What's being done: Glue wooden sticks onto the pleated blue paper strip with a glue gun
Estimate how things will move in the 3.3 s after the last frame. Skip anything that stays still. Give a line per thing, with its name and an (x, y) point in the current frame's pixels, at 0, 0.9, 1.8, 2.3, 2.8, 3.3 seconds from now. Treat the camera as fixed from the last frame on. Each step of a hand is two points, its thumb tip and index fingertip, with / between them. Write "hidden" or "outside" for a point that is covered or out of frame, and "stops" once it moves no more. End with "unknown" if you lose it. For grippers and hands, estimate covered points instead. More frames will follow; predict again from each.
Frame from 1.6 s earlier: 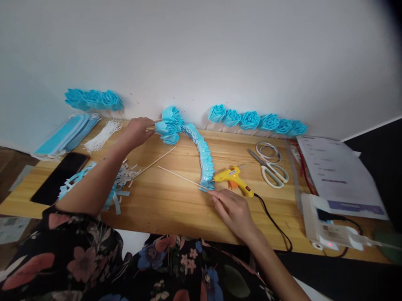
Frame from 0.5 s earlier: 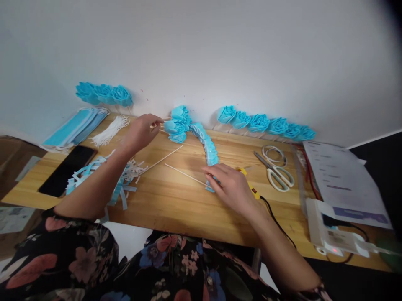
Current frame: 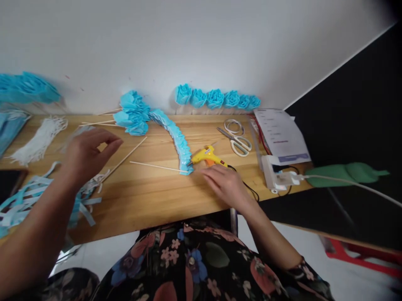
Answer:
yellow hot glue gun: (208, 156) (208, 156) (208, 156) (208, 156) (213, 153) (219, 145)
left hand: (121, 139)/(117, 146) (139, 174)/(138, 178) (146, 180)/(145, 180) (144, 177)/(143, 178) (163, 165)/(165, 166) (129, 144)/(131, 146)
right hand: (205, 175)/(197, 174) (226, 168)/(221, 159) (238, 159)/(233, 153) (218, 163)/(214, 157) (222, 159)/(220, 155) (215, 159)/(217, 152)

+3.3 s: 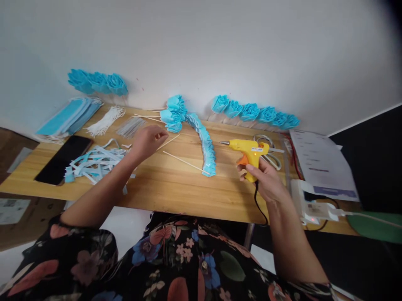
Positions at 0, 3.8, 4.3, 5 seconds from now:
yellow hot glue gun: (251, 152) (255, 168) (258, 172) (260, 168)
right hand: (242, 166)/(244, 160) (254, 169)/(258, 182) (261, 174)/(255, 173) (232, 183)/(226, 185)

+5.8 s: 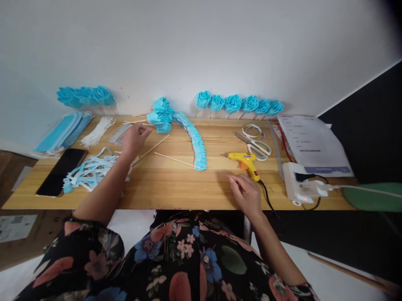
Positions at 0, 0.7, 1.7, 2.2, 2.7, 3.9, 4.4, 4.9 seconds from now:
left hand: (150, 130)/(147, 133) (182, 146)/(176, 151) (177, 149)/(173, 153) (177, 150)/(174, 154) (176, 150)/(175, 153) (175, 149)/(175, 153) (174, 148)/(173, 152) (147, 128)/(149, 127)
right hand: (231, 178)/(225, 180) (252, 179)/(255, 166) (264, 150)/(260, 148) (266, 151)/(265, 151) (254, 136)/(250, 133) unknown

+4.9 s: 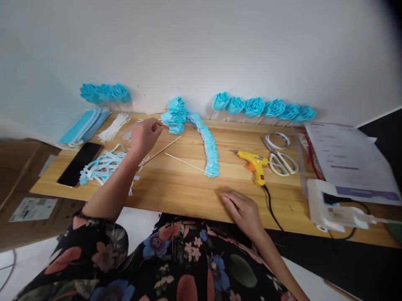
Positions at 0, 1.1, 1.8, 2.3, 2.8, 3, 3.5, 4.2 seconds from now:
left hand: (161, 128)/(162, 127) (167, 130)/(159, 113) (169, 124)/(154, 108) (172, 120)/(159, 108) (172, 118)/(157, 106) (172, 122)/(159, 106) (166, 126)/(159, 112) (167, 124)/(167, 120)

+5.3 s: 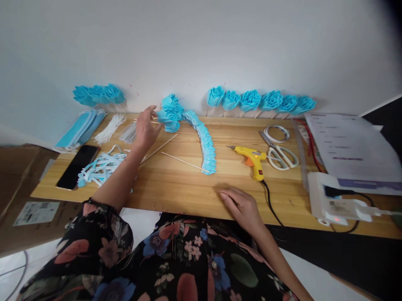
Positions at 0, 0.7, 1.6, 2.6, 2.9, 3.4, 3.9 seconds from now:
left hand: (160, 125)/(156, 110) (170, 121)/(162, 123) (169, 116)/(162, 120) (149, 120)/(149, 113) (153, 119)/(153, 121) (156, 119)/(158, 121) (142, 114)/(146, 111)

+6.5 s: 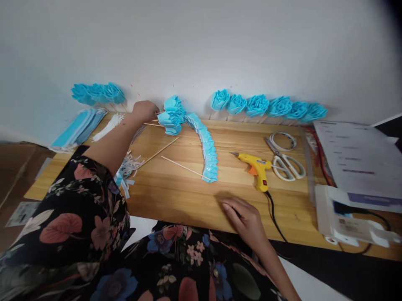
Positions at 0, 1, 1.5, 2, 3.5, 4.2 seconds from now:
left hand: (158, 118)/(158, 115) (155, 112)/(153, 108) (138, 120)/(137, 118) unknown

